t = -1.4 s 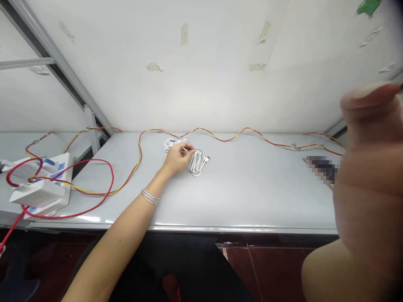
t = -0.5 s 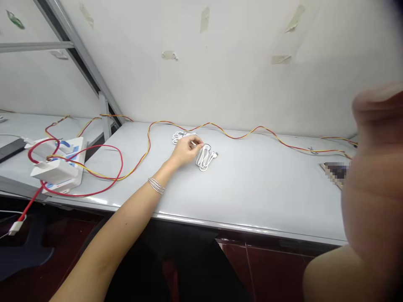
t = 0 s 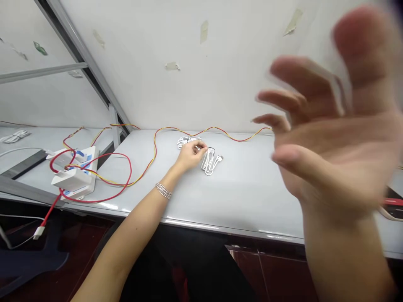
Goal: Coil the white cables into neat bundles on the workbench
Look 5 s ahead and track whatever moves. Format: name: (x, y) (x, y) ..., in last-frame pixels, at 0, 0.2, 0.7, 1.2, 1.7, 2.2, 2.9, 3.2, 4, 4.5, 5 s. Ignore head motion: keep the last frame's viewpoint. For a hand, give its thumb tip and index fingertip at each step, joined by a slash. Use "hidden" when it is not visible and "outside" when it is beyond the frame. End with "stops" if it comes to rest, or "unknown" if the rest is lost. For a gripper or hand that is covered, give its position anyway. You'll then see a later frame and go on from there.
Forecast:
white coiled cable: (211, 161) (210, 161) (209, 160) (212, 158) (208, 154) (209, 160) (208, 154) (210, 149) stops
black twist tie: hidden hidden hidden (220, 141) (215, 142) (212, 146) (211, 148) (211, 148) (209, 146) (208, 148) (207, 151)
left hand: (206, 149)/(206, 150) (207, 148)/(205, 149) (207, 149)/(206, 149) (215, 168)/(206, 158) (202, 160)/(202, 159) (212, 164)/(206, 161) (212, 153)/(211, 160) (215, 152)/(215, 156) (214, 153)/(216, 151) (212, 147)/(212, 154) (208, 149)/(206, 150)

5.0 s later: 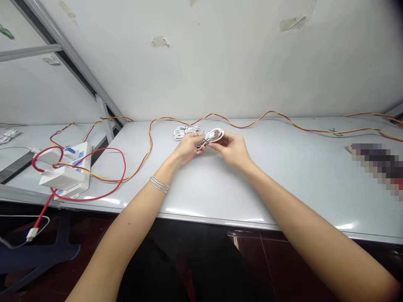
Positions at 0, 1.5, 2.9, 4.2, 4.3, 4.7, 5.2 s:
left hand: (207, 137)/(205, 139) (211, 143)/(212, 149) (212, 140)/(213, 135) (214, 142)/(211, 146) (214, 142)/(211, 146) (215, 144)/(212, 137) (214, 142)/(212, 136)

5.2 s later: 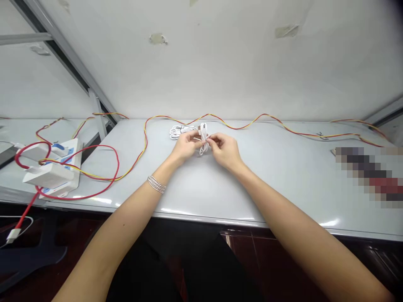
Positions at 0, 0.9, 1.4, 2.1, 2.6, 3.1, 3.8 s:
left hand: (210, 142)/(208, 136) (208, 143)/(208, 139) (209, 137)/(204, 144) (204, 141)/(208, 141) (209, 147)/(199, 131) (210, 146)/(206, 136) (208, 144)/(202, 135)

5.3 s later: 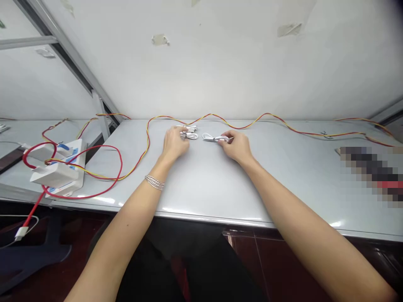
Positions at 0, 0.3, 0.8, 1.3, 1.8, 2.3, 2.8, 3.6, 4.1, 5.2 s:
white coiled cable: (216, 138) (223, 134) stops
white coiled cable: (188, 136) (188, 137) (194, 136) (207, 136) (209, 136) (208, 136) (208, 141) (208, 140) (207, 141) (207, 144)
black twist tie: (214, 138) (223, 134) stops
black twist tie: hidden hidden hidden (206, 136) (208, 138) (207, 141) (206, 144) (206, 145) (205, 141) (204, 140)
left hand: (188, 141)/(190, 132) (186, 144)/(188, 137) (198, 140)/(196, 136) (207, 139)/(204, 132) (205, 138)/(205, 140) (205, 138)/(205, 141) (203, 143)/(203, 148) (205, 142)/(204, 147) (204, 143)/(204, 146) (202, 140)/(203, 144)
right hand: (220, 141)/(221, 138) (227, 137)/(228, 134) (208, 145)/(209, 137) (201, 143)/(204, 140) (203, 145)/(209, 139) (205, 143)/(209, 135) (206, 143)/(210, 126) (204, 148)/(207, 138) (207, 143)/(208, 132) (204, 141)/(205, 136)

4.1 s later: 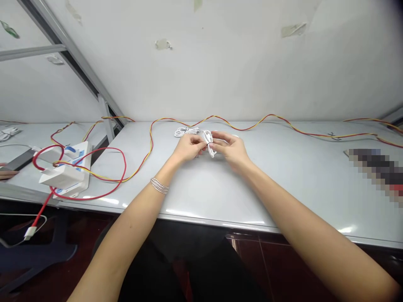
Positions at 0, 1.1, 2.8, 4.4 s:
white coiled cable: (209, 143) (210, 146) (220, 140) (208, 147)
black twist tie: (208, 143) (207, 142) (198, 144) hidden
left hand: (207, 145)/(207, 149) (205, 142)/(205, 146) (197, 149)/(201, 148) (211, 136)/(211, 147)
right hand: (209, 145)/(210, 134) (207, 144)/(207, 138) (219, 143)/(217, 136) (210, 144)/(212, 144)

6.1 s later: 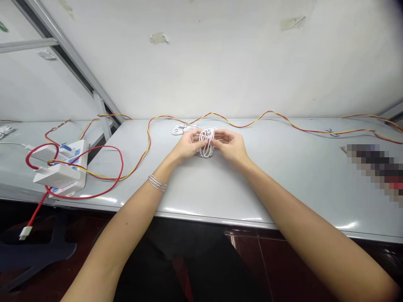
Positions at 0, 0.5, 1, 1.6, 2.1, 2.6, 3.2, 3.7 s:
left hand: (212, 143)/(209, 136) (208, 140)/(201, 135) (209, 141)/(202, 136) (213, 139)/(211, 140) (210, 134)/(205, 139) (212, 139)/(209, 135) (209, 138)/(206, 135) (205, 135)/(203, 136)
right hand: (206, 139)/(210, 135) (211, 131)/(211, 135) (208, 134)/(209, 136) (215, 126)/(215, 133) (217, 123)/(216, 130) (206, 135)/(208, 138) (208, 136)/(214, 141) (209, 132)/(217, 138)

